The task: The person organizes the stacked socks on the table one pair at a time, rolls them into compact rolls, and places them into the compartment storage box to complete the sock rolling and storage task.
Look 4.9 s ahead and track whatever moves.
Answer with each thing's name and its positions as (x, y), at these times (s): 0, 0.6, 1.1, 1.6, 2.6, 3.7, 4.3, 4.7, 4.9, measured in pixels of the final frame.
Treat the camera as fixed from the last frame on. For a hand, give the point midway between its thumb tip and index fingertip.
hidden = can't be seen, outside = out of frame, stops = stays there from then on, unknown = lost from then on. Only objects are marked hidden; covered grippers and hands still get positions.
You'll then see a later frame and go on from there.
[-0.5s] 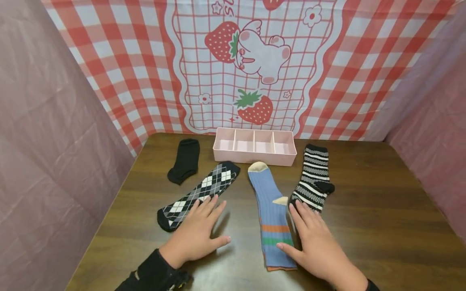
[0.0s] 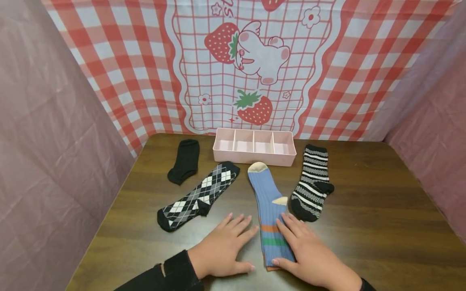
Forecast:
blue socks with orange and green stripes: (271, 213) (270, 213) (266, 212) (259, 211) (253, 208) stops
left hand: (261, 244) (272, 250) (269, 248) (262, 246) (256, 248) (254, 253) (254, 249) (254, 251) (256, 253)
right hand: (278, 238) (274, 244) (269, 244) (262, 242) unknown

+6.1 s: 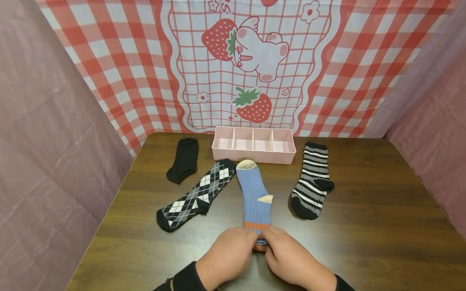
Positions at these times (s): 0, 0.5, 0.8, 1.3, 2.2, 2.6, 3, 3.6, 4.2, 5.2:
left hand: (257, 244) (255, 243) (254, 242) (258, 240) (263, 239) (263, 235) (256, 240) (255, 242) (255, 241) (254, 236)

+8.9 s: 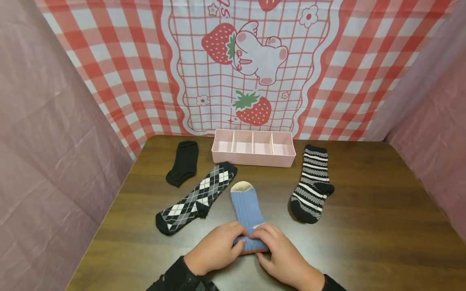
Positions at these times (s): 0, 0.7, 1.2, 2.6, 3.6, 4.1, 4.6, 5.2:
blue socks with orange and green stripes: (249, 222) (248, 223) (249, 225) (249, 229) (249, 230) stops

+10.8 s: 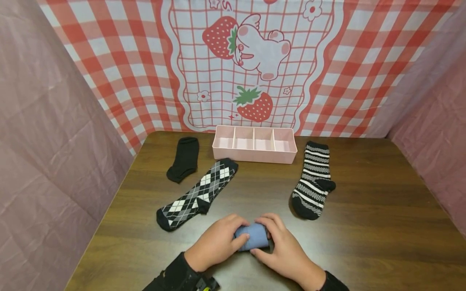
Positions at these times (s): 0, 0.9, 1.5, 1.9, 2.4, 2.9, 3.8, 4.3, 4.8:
left hand: (254, 229) (255, 235) (252, 228) (249, 229) (251, 226) (256, 230) (235, 186) (218, 129) (217, 128)
right hand: (257, 234) (256, 231) (262, 227) (264, 231) (260, 228) (259, 222) stops

